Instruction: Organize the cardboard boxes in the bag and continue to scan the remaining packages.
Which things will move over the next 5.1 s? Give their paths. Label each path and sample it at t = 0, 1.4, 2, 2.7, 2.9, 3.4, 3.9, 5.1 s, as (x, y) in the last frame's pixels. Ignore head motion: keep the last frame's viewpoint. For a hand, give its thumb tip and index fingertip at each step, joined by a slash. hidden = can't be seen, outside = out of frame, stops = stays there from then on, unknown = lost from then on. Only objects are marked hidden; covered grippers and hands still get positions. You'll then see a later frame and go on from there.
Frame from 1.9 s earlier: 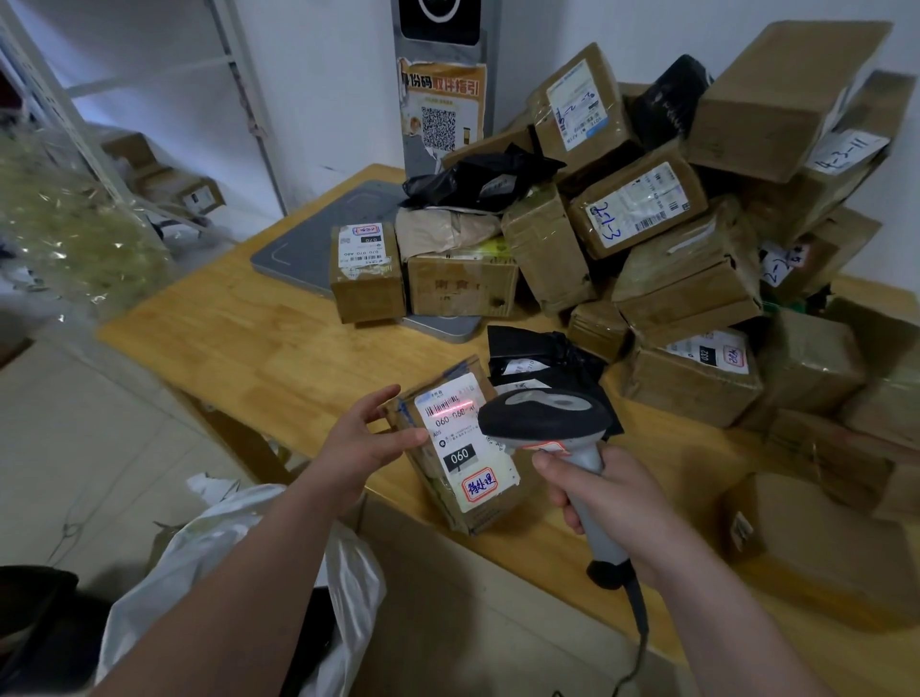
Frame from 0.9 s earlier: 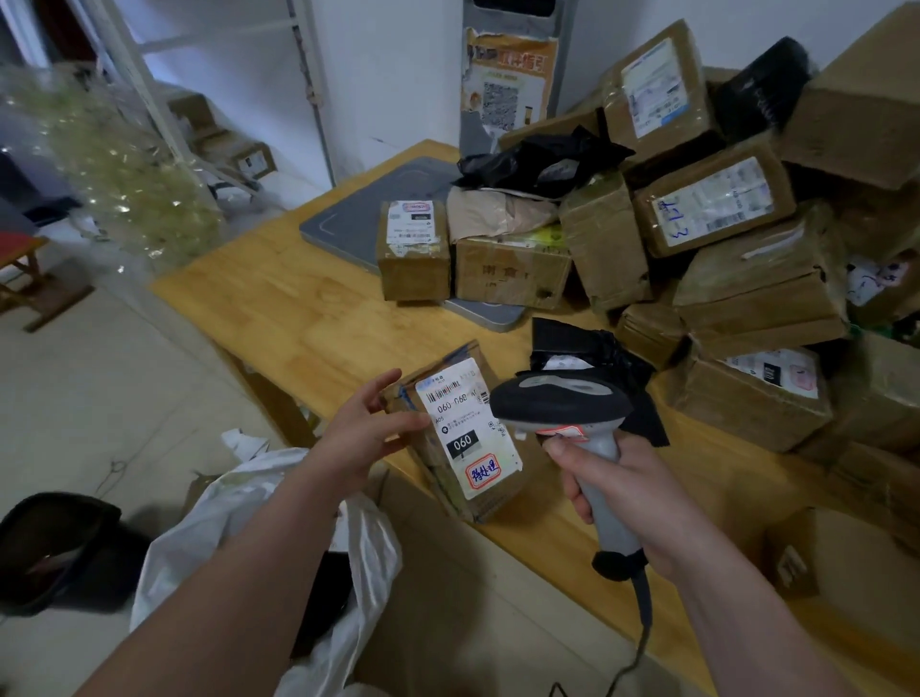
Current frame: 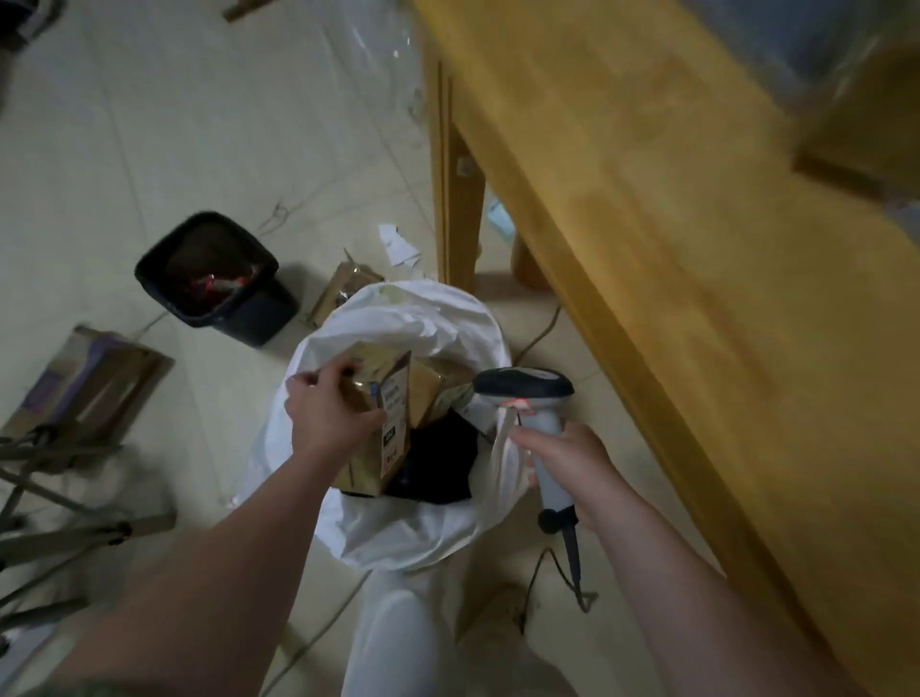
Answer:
handheld barcode scanner: (535, 417) (444, 289) (408, 158) (428, 290) (455, 307) outside outside hidden
cardboard box labeled 060: (371, 417) (308, 426) (308, 426) (244, 394) hidden hidden hidden hidden
large white sack: (388, 431) (301, 399) (238, 337) (235, 410) (244, 432) (419, 488) stops
left hand: (378, 409)/(353, 364) (179, 392)/(170, 339) (101, 340)/(98, 303) (232, 439)/(248, 394) (273, 413)/(288, 391) (656, 286)/(661, 273) outside outside
right hand: (507, 432)/(515, 444) (415, 316)/(438, 321) (368, 195)/(403, 195) (402, 315)/(421, 319) (426, 335)/(440, 339) outside outside unknown

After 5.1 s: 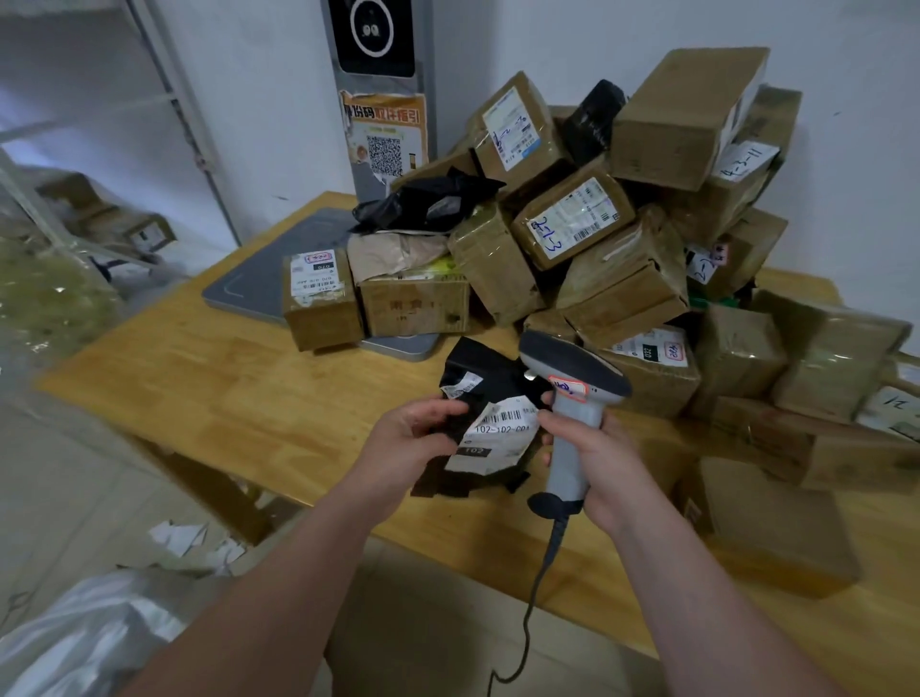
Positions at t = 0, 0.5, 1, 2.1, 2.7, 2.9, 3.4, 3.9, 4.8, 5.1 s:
handheld barcode scanner: (575, 402) (580, 404) (581, 409) (550, 437) (547, 436) (524, 432) (318, 465) (234, 512) (519, 414) (532, 432)
slim black mailer labeled 102: (486, 438) (497, 450) (481, 445) (421, 430) (414, 428) (390, 422) (86, 505) outside hidden hidden
black mailer labeled 15H: (482, 371) (482, 371) (482, 371) (482, 371) (482, 371) (482, 371) (482, 371) (482, 371) (475, 395) (483, 403)
left hand: (456, 442)/(472, 407) (480, 429)/(438, 389) (462, 424)/(456, 414) (398, 399)/(401, 390) (387, 402)/(392, 389) (372, 400)/(379, 385) (79, 497)/(90, 475) outside (401, 426)/(405, 422) (433, 428)/(428, 431)
right hand: (532, 415)/(540, 393) (537, 422)/(543, 395) (539, 424)/(550, 409) (512, 447)/(523, 459) (512, 450)/(524, 461) (488, 447)/(501, 455) (291, 494)/(300, 490) (205, 546)/(216, 537) (490, 415)/(499, 408) (502, 435)/(509, 434)

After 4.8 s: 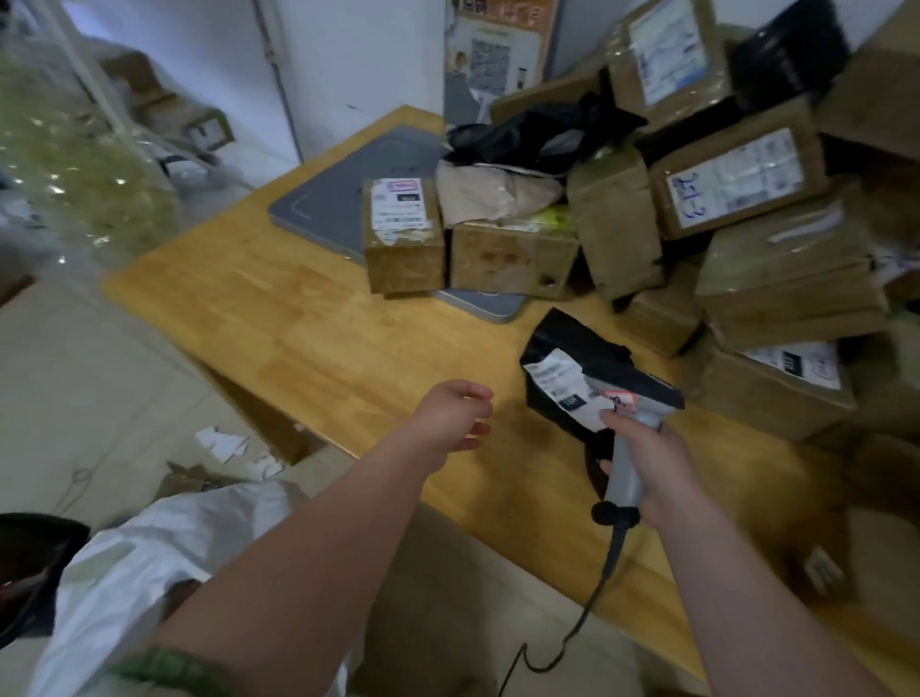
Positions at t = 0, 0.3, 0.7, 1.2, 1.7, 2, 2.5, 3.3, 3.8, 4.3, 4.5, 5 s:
handheld barcode scanner: (632, 417) (640, 437) (630, 475) (641, 465) (624, 477) (616, 478) (553, 459) (261, 521) (239, 544) (249, 545) (266, 483) (264, 469)
large white sack: (172, 575) (172, 575) (172, 575) (172, 575) (172, 575) (172, 575) (172, 575) (172, 575) (172, 575) (121, 564) (128, 531) (138, 532)
black mailer labeled 15H: (575, 381) (580, 390) (558, 432) (512, 459) (494, 467) (486, 466) (433, 472) outside (182, 655) (186, 597) stops
left hand: (489, 404)/(493, 399) (523, 412)/(513, 411) (516, 424)/(513, 427) (464, 456)/(465, 410) (436, 469)/(381, 402) (424, 474)/(385, 419) (364, 467)/(367, 424) outside (156, 610)/(163, 611) (205, 476)/(208, 468) (217, 423)/(217, 415) (205, 438)/(220, 443)
right hand: (597, 411)/(605, 404) (604, 435)/(608, 432) (590, 487)/(586, 473) (597, 462)/(597, 466) (573, 474)/(582, 491) (566, 480)/(577, 499) (508, 466)/(517, 477) (229, 549)/(238, 555) (214, 568)/(225, 575) (231, 569)/(238, 557) (249, 498)/(273, 481) (251, 487)/(261, 485)

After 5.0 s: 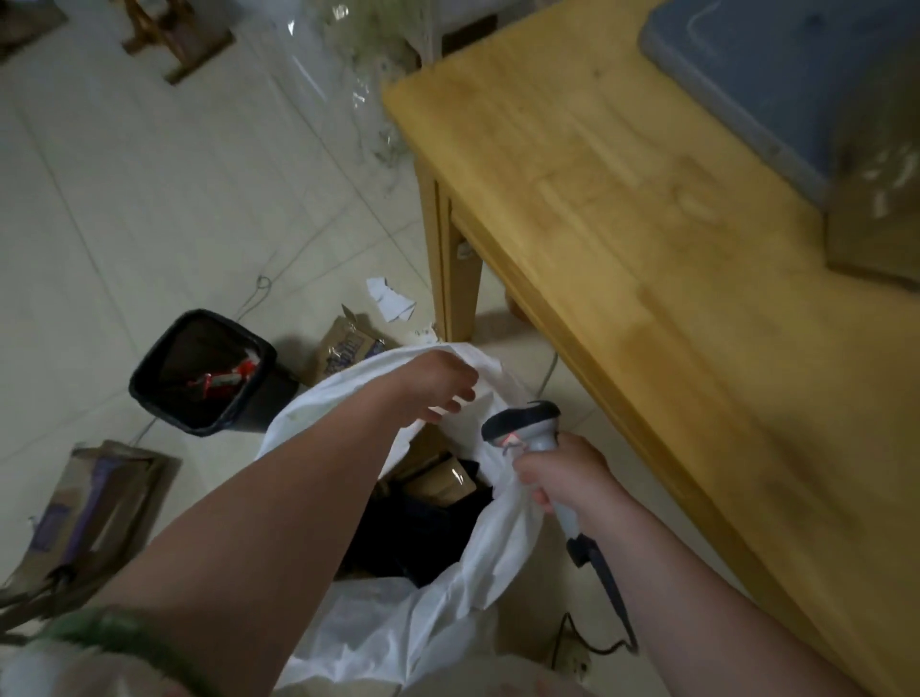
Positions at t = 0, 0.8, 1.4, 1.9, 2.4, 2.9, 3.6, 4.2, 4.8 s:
handheld barcode scanner: (535, 446) outside outside outside outside outside outside outside (685, 680)
large white sack: (417, 510) outside stops
small cardboard box labeled 070: (877, 194) outside outside outside outside outside outside (791, 424) outside
left hand: (472, 375)/(477, 378) outside outside outside/(873, 392) outside outside/(852, 412) outside/(836, 412) (657, 496)/(587, 419) (380, 654)/(374, 630)
right hand: (520, 468)/(522, 460) outside outside outside outside outside outside outside (618, 679)/outside

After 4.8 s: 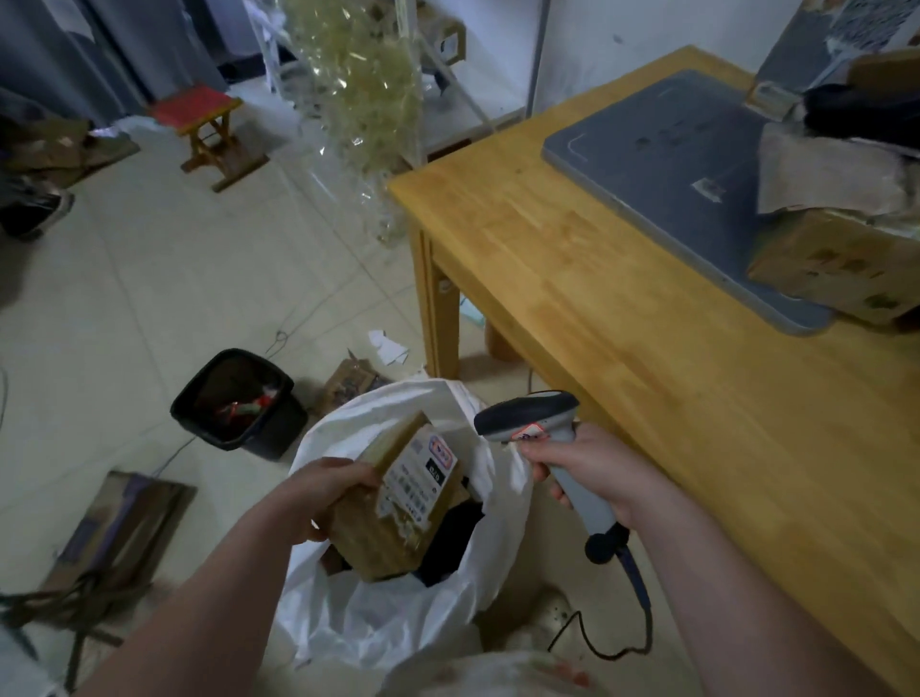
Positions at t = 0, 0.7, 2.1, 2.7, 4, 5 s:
handheld barcode scanner: (549, 443) (622, 433) outside outside outside outside
small cardboard box labeled 070: (394, 496) (412, 551) stops
large black mailer labeled 102: (862, 115) (862, 115) (913, 128) (895, 149) (767, 437) (802, 341)
left hand: (385, 483)/(380, 483) (462, 414)/(457, 399) outside outside (790, 413)/(780, 378) (791, 346)/(791, 309)
right hand: (515, 446)/(524, 461) (587, 432)/(591, 448) outside outside outside outside

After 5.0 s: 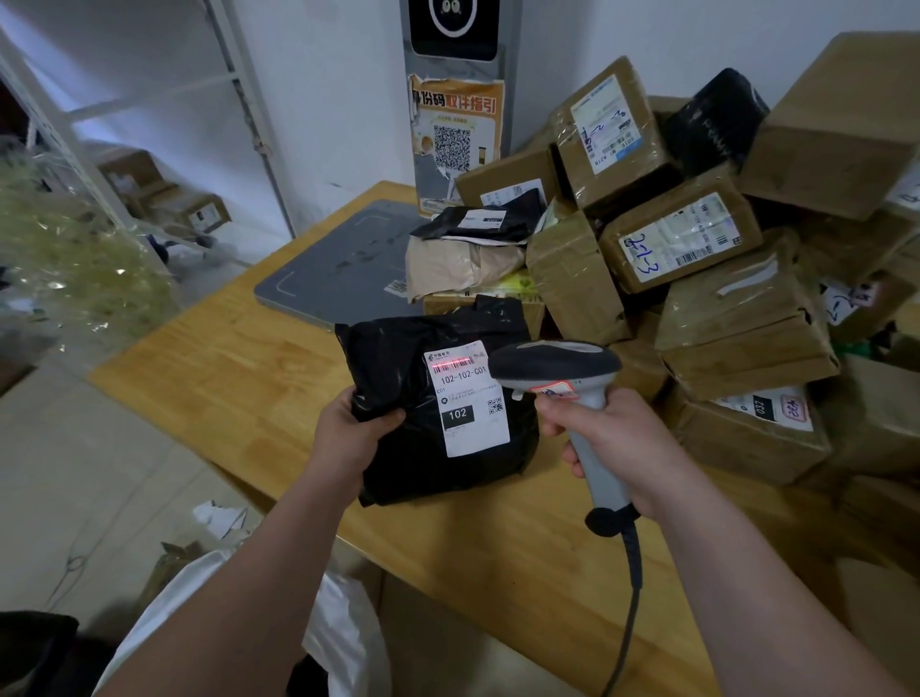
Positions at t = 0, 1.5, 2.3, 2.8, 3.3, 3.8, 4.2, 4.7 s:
handheld barcode scanner: (575, 400) (330, 505) (277, 599) (273, 582) (252, 586) (266, 443) (452, 308) (548, 305)
large white sack: (259, 632) (259, 632) outside (161, 663) (142, 669) (159, 648) (159, 648) hidden
large black mailer labeled 102: (438, 402) (158, 562) outside (223, 636) (252, 657) (268, 657) (268, 657) hidden
left hand: (406, 418)/(394, 389) (107, 610)/(90, 579) outside (184, 652)/(178, 645) (212, 652)/(213, 659) (185, 445)/(196, 438) (373, 317)/(374, 306) (464, 280)/(417, 262)
right hand: (534, 401)/(537, 410) (296, 528)/(310, 538) (256, 625)/(267, 619) (253, 602)/(269, 590) (233, 608)/(244, 602) (240, 467)/(252, 466) (427, 317)/(431, 318) (520, 307)/(524, 309)

